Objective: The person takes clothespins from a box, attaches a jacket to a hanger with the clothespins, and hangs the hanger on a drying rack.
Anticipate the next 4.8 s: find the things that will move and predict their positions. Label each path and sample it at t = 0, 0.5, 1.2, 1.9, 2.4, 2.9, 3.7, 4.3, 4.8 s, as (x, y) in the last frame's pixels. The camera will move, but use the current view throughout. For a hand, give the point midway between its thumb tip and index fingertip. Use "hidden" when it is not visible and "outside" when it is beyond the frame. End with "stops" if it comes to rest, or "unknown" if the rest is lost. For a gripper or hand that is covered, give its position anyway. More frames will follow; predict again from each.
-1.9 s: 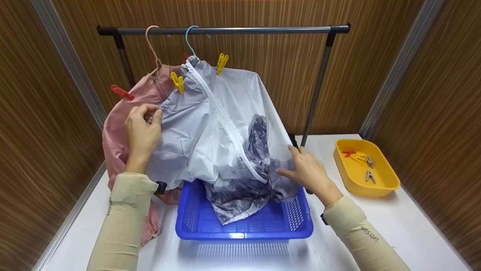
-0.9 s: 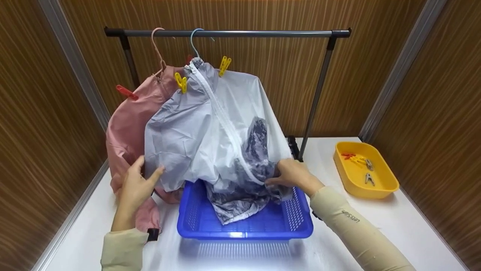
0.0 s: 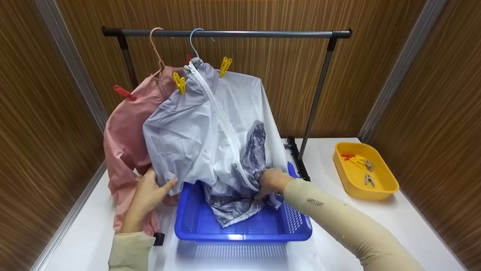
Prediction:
grey and white zip jacket: (215, 141) (215, 141) (217, 141) (217, 135) (217, 129) (216, 131) (216, 130) (216, 129) (214, 126)
left hand: (176, 174) (176, 176) (179, 179) (182, 181) stops

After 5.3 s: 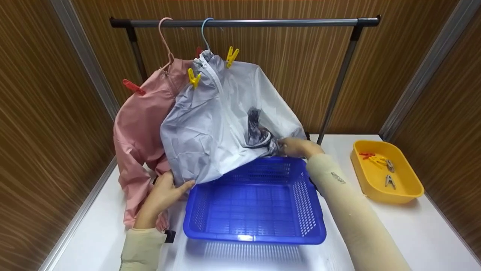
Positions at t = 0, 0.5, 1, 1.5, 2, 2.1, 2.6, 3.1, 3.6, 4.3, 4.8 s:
blue plastic basket: (254, 202) (254, 202) (254, 202) (254, 202) (254, 202) (254, 202) (254, 202) (254, 202) (255, 201) (271, 201) (273, 201)
left hand: (194, 180) (190, 175) (179, 171) (172, 169) (206, 175) (217, 178) (228, 174) (220, 160) (212, 150) (208, 161) (215, 169)
right hand: (283, 148) (278, 148) (279, 157) (291, 154) (312, 169) (312, 174) (310, 178) (311, 178) (312, 178) (325, 176) (326, 176)

